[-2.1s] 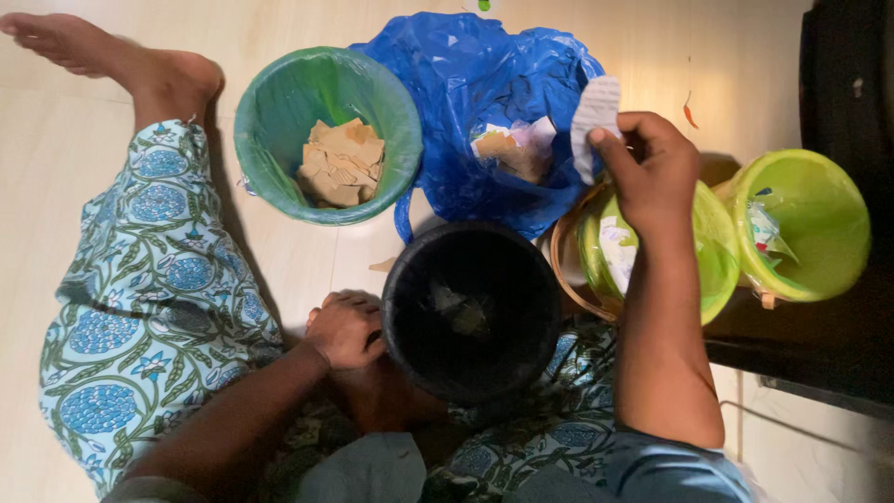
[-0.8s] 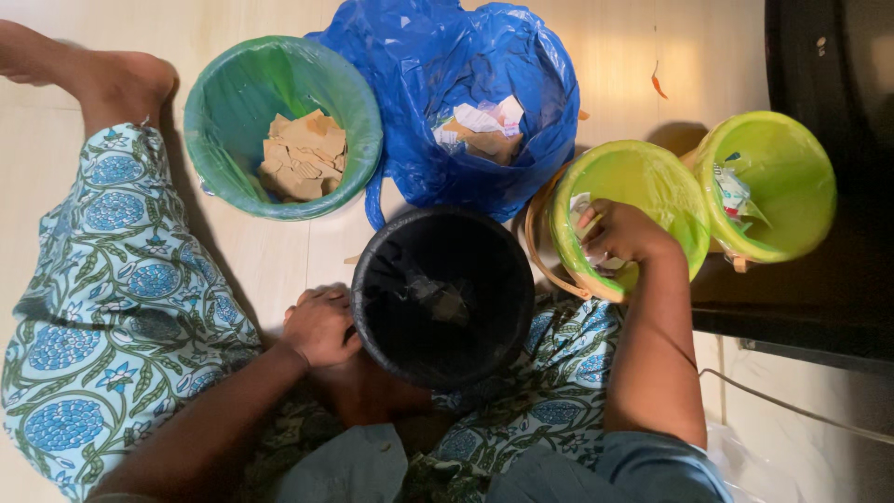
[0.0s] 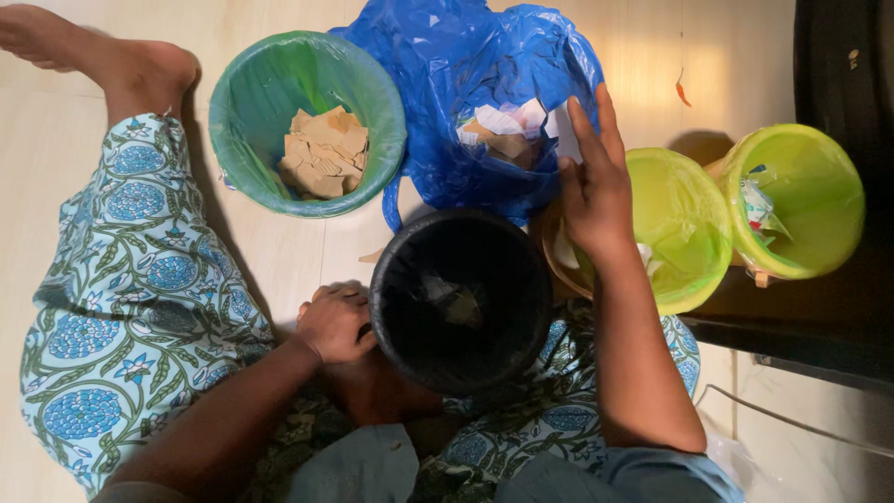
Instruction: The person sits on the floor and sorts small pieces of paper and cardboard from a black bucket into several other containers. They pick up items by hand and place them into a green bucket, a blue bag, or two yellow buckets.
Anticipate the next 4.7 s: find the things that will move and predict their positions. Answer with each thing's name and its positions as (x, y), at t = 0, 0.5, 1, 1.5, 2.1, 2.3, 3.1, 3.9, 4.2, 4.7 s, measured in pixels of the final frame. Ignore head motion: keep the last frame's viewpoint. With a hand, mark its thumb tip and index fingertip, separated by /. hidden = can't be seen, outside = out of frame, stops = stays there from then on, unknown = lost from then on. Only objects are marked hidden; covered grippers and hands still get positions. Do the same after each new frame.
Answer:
small white paper scrap: (563, 130) (487, 126) (487, 126) (487, 126) (487, 126) (487, 126) (487, 126) (487, 126) (487, 126) hidden
silver and teal wrapper: (756, 204) (756, 204) (773, 204) (785, 204) (670, 118) (524, 116) hidden hidden hidden hidden
small bunch of cardboard scraps: hidden hidden hidden hidden hidden hidden (325, 146) (399, 93) (522, 99) (481, 123)
left hand: (377, 336)/(381, 314) (377, 334)/(376, 319) (373, 341)/(374, 302) (375, 338)/(373, 311) (371, 333)/(367, 320) (371, 335)/(365, 321) stops
right hand: (574, 158)/(570, 104) (796, 197)/(825, 178) (760, 219)/(762, 173) (798, 205)/(812, 187) (700, 115)/(703, 105) (557, 107)/(559, 86) (334, 156)/(300, 128) (375, 78)/(371, 55) (501, 92)/(489, 63) (459, 294)/(442, 268)

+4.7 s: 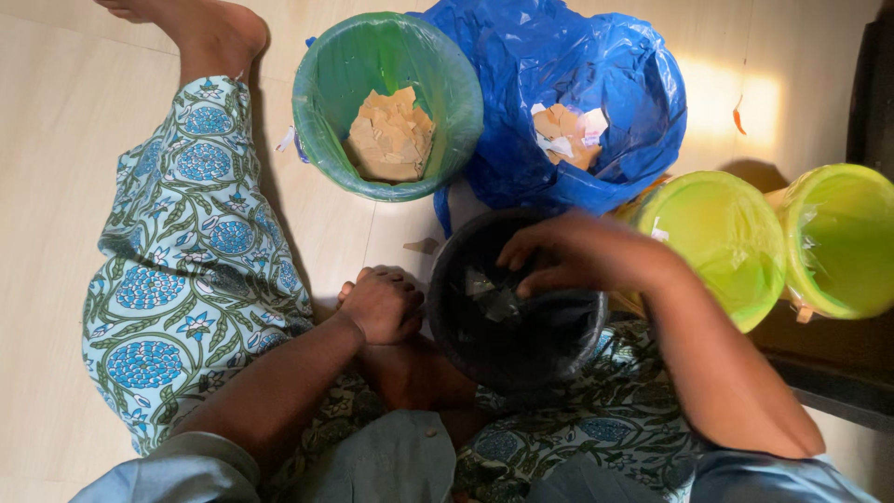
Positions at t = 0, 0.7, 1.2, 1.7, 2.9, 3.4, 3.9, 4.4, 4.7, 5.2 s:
small clear shard: (482, 286) (552, 202) (605, 138) hidden hidden hidden hidden hidden hidden hidden
bunch of white paper scraps: hidden hidden (675, 268) (675, 268) (775, 227) (623, 127) (569, 135) stops
clear wrapper with green and pink print: hidden hidden hidden hidden hidden hidden (817, 254) (834, 227) (842, 214) outside
right hand: (530, 293)/(512, 265) (500, 284)/(478, 282) (619, 140)/(622, 130) (729, 210)/(722, 202) (770, 234)/(764, 226) (631, 119)/(644, 95) (831, 166)/(844, 171) (795, 251)/(798, 214) (840, 230)/(860, 220) outside

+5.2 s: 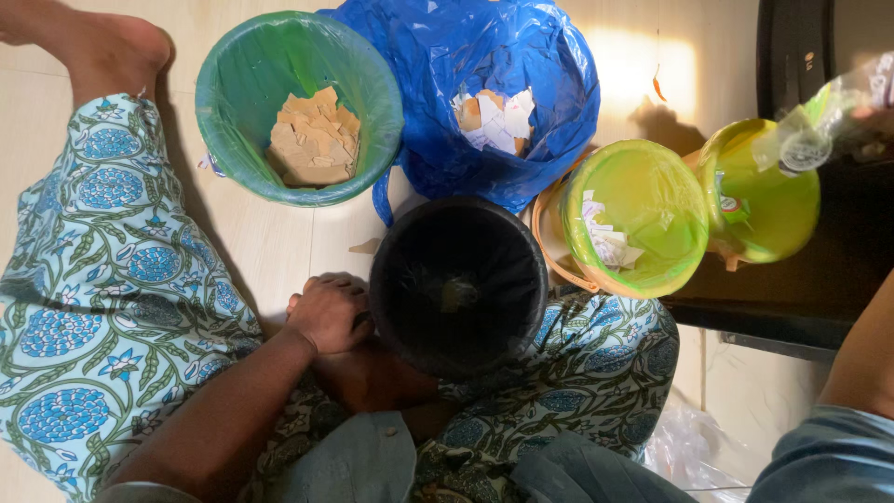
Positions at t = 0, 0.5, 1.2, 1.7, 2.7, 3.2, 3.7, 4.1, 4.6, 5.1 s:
clear wrapper with green and pink print: (824, 119) (556, 86) (517, 130) stops
bunch of brown cardboard pieces: hidden hidden (307, 136) (302, 145) (495, 38) (551, 72) (495, 114) stops
right hand: (807, 107)/(821, 95) (586, 87)/(582, 66) (355, 164)/(318, 104) (310, 142)/(286, 135) (514, 34)/(528, 19) (582, 61)/(578, 35) (532, 179)/(518, 162) (453, 313)/(457, 280) (459, 285)/(460, 280) (479, 267)/(474, 256)

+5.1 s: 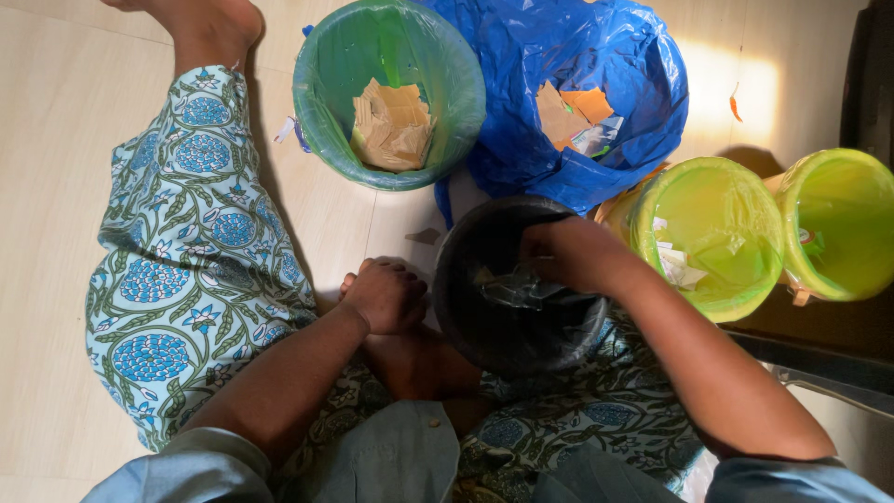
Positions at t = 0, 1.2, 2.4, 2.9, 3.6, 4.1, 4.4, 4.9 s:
clear glass-like shard: (517, 288) (580, 121) (588, 134) (588, 134) (588, 134) hidden hidden hidden
bunch of white paper strips: (677, 265) hidden (685, 235) (749, 221) (821, 187) (656, 81) (607, 100) (596, 109)
left hand: (422, 307)/(408, 302) (424, 310)/(414, 300) (418, 305)/(420, 288) (419, 302)/(419, 291) (419, 302)/(411, 295) (425, 305)/(414, 297) (424, 307)/(412, 299) (420, 306)/(419, 289)
right hand: (537, 266)/(532, 255) (596, 115)/(586, 93) (691, 222)/(692, 205) (767, 214)/(771, 206) (850, 178)/(855, 165) (659, 61)/(662, 46) (644, 77)/(652, 35) (840, 144)/(855, 150)

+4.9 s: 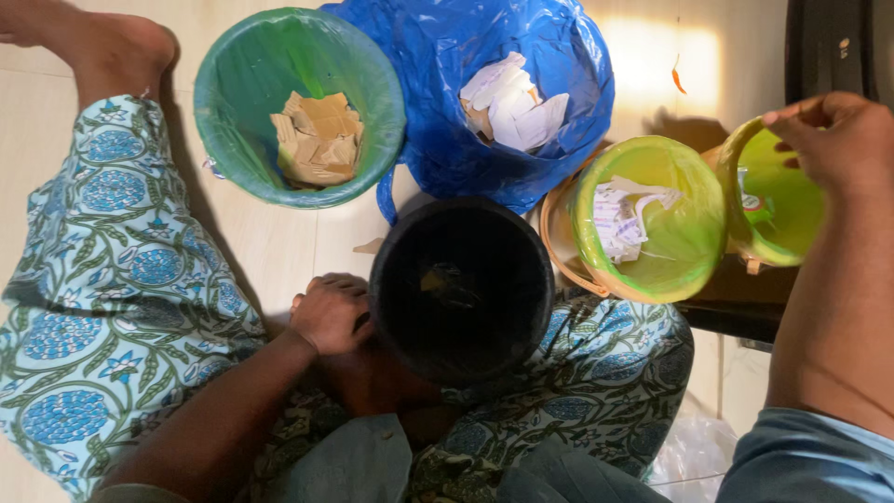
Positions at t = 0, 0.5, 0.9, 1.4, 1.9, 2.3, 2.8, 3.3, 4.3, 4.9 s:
green and white wrapper: (754, 203) (762, 188) (768, 178) (860, 126) (565, 60) (463, 106) stops
bunch of tan cardboard pieces: hidden hidden hidden (319, 133) (319, 133) (319, 133) (306, 139) (329, 131) (562, 43) (551, 84)
right hand: (764, 121)/(780, 126) (754, 192)/(753, 165) (757, 206)/(768, 195) (822, 135)/(818, 127) (581, 80)/(579, 59) (537, 84)/(529, 29) (332, 169)/(272, 123) (340, 117)/(330, 111) (581, 44)/(570, 35) (576, 50)/(567, 19)

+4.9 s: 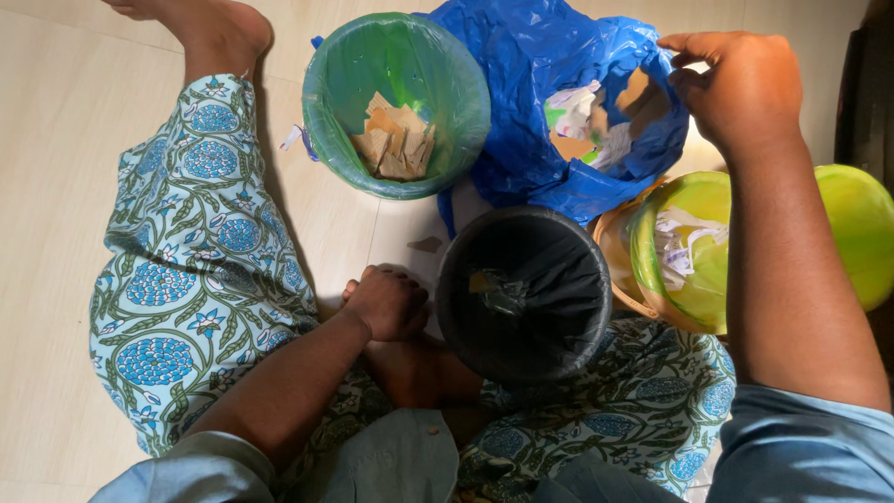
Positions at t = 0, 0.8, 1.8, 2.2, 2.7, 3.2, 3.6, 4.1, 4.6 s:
bunch of tan cardboard pieces: (626, 105) (571, 141) hidden hidden hidden hidden hidden hidden hidden
bunch of torn printed paper: (684, 240) (665, 250) (588, 113) stops
red and white wrapper: hidden hidden hidden hidden hidden (838, 214) (870, 200) (726, 75) (547, 118)
right hand: (670, 75)/(667, 45) (672, 264)/(678, 228) (650, 141)/(658, 100) (814, 180)/(829, 188) (779, 239)/(772, 245) (817, 247)/(817, 242) (877, 219)/(871, 216) (757, 103)/(751, 98) (533, 265)/(527, 233)

